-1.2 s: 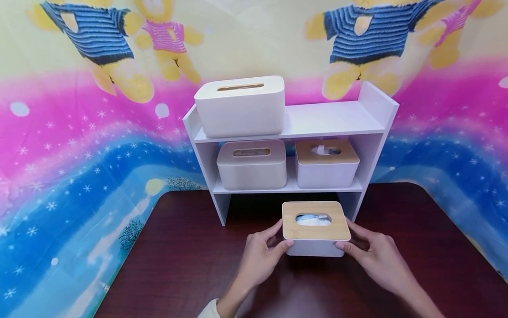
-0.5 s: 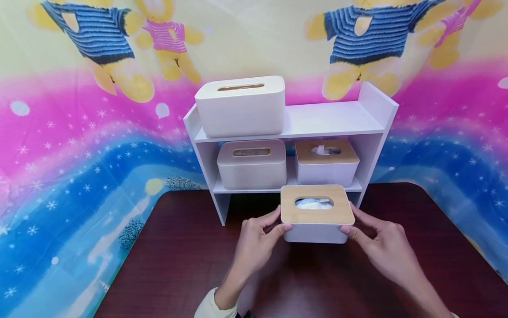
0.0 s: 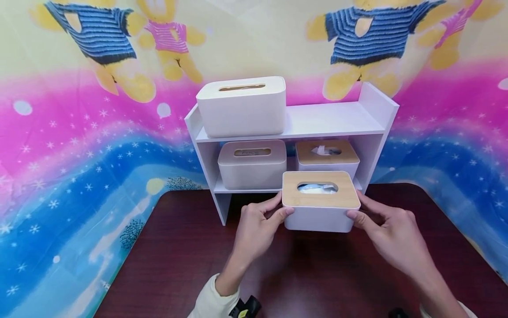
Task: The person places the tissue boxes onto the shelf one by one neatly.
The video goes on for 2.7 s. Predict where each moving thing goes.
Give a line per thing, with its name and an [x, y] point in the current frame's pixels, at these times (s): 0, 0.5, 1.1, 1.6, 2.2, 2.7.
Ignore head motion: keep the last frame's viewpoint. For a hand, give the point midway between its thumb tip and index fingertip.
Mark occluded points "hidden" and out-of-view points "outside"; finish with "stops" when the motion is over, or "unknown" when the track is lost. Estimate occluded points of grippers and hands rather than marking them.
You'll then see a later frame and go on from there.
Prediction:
white tissue box with wooden lid: [320, 201] [325, 185] [333, 161] [341, 136] [340, 107] [337, 101]
left hand: [292, 198] [294, 180] [299, 153] [306, 128] [308, 98] [315, 94]
right hand: [355, 200] [363, 181] [375, 153] [388, 123] [382, 91] [377, 81]

